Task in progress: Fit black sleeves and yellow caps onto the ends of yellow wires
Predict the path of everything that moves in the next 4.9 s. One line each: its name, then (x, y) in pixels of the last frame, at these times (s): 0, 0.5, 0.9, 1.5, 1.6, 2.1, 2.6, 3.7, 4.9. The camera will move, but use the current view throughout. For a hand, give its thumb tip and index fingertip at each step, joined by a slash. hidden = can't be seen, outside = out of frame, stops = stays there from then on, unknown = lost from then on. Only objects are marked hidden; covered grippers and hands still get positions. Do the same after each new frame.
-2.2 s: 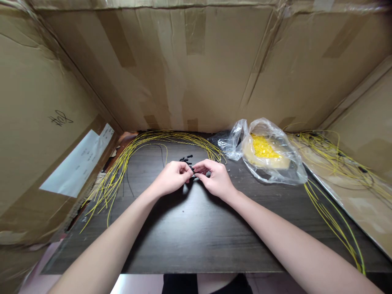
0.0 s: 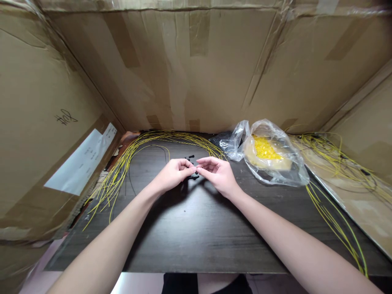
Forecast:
yellow wire: (162, 146) (158, 146) (157, 146) (156, 146) stops
left hand: (198, 170)/(195, 173) (196, 170)/(194, 174) (195, 171)/(192, 176) (192, 170)/(191, 174) (192, 170)/(190, 175) (191, 172)/(191, 175) (189, 169)/(188, 172) (190, 174)/(191, 176) (199, 162)/(199, 164)
right hand: (197, 171)/(197, 163) (199, 172)/(198, 161) (197, 175)/(195, 163) (199, 171)/(196, 172) (198, 172)/(196, 171) (196, 173)/(195, 172) (197, 173)/(198, 174) (199, 175)/(199, 178) (200, 170)/(199, 172)

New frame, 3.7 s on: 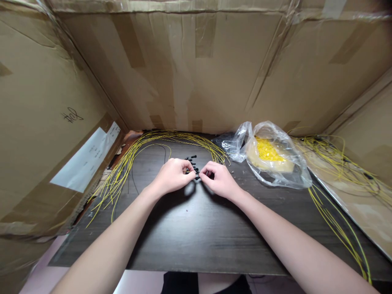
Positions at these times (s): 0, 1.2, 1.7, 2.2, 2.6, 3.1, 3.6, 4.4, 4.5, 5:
yellow wire: (158, 145) (158, 143) (154, 142) (158, 152) (165, 150) (171, 143) (184, 146) (201, 152) (200, 152) (194, 165)
left hand: (193, 174)/(193, 176) (202, 162)/(202, 164) (188, 153)/(188, 153) (202, 167)/(202, 169) (196, 158)/(197, 160) (202, 164)/(202, 167) (200, 162)/(200, 164) (203, 167)/(203, 168) (202, 166)/(202, 167) (190, 155)/(191, 154)

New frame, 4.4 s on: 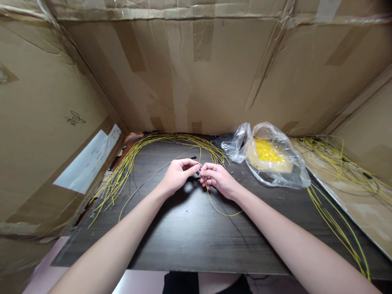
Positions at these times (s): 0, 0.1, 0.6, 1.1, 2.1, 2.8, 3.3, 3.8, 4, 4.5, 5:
yellow wire: (200, 153) (200, 153) (193, 166) (187, 168) (191, 168) (187, 177) (189, 187) (226, 210) (233, 217) (242, 231) (241, 243)
left hand: (202, 168)/(202, 169) (202, 167)/(201, 168) (190, 156)/(191, 155) (179, 150)/(179, 149) (183, 149)/(183, 151) (172, 144)/(172, 145) (171, 146)/(172, 146) (199, 164)/(201, 161) (197, 162)/(199, 160) (189, 155)/(190, 154) (199, 165)/(201, 162)
right hand: (200, 174)/(202, 176) (201, 174)/(203, 176) (201, 181)/(203, 183) (201, 188)/(205, 190) (196, 179)/(200, 181) (196, 191)/(199, 191) (200, 194)/(203, 196) (200, 169)/(201, 173) (199, 172)/(202, 176) (200, 186)/(203, 188) (200, 170)/(201, 171)

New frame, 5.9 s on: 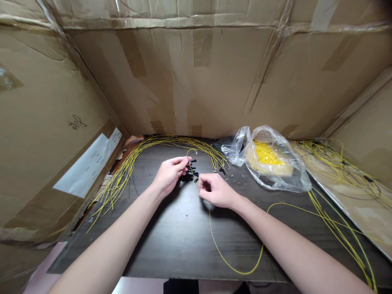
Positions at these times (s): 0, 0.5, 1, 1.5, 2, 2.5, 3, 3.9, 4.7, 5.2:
yellow wire: (246, 274) (252, 280) (261, 285) (263, 284) (264, 280) (266, 276) (265, 275) (210, 263) (209, 260) (206, 259)
left hand: (191, 160)/(192, 159) (189, 159)/(190, 157) (197, 165)/(199, 163) (197, 165)/(199, 163) (196, 164)/(198, 162) (195, 163)/(198, 161) (195, 162)/(198, 161) (196, 164)/(198, 161) (196, 165)/(198, 161) (201, 171)/(203, 164)
right hand: (202, 193)/(204, 193) (200, 196)/(204, 197) (199, 177)/(199, 180) (197, 184)/(201, 186) (197, 186)/(201, 188) (197, 188)/(201, 189) (196, 180)/(200, 184) (197, 185)/(201, 189) (199, 186)/(202, 190) (202, 171)/(201, 173)

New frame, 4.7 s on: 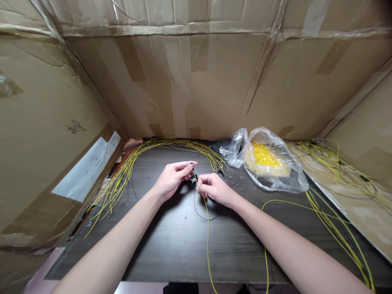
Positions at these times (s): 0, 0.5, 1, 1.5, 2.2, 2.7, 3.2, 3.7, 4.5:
yellow wire: (208, 263) (205, 262) (205, 263) outside (202, 286) (200, 287) (199, 287) (202, 284) (211, 279)
left hand: (194, 167)/(197, 164) (200, 173)/(201, 166) (201, 173)/(204, 168) (199, 175)/(205, 171) (199, 177)/(206, 175) (199, 176)/(203, 173) (200, 177)/(202, 173) (198, 173)/(198, 170) (194, 168)/(194, 166)
right hand: (197, 189)/(201, 192) (201, 173)/(199, 176) (202, 175)/(201, 179) (199, 177)/(202, 182) (199, 179)/(202, 183) (198, 176)/(200, 180) (199, 175)/(201, 179) (206, 167)/(210, 176) (253, 162)/(250, 159)

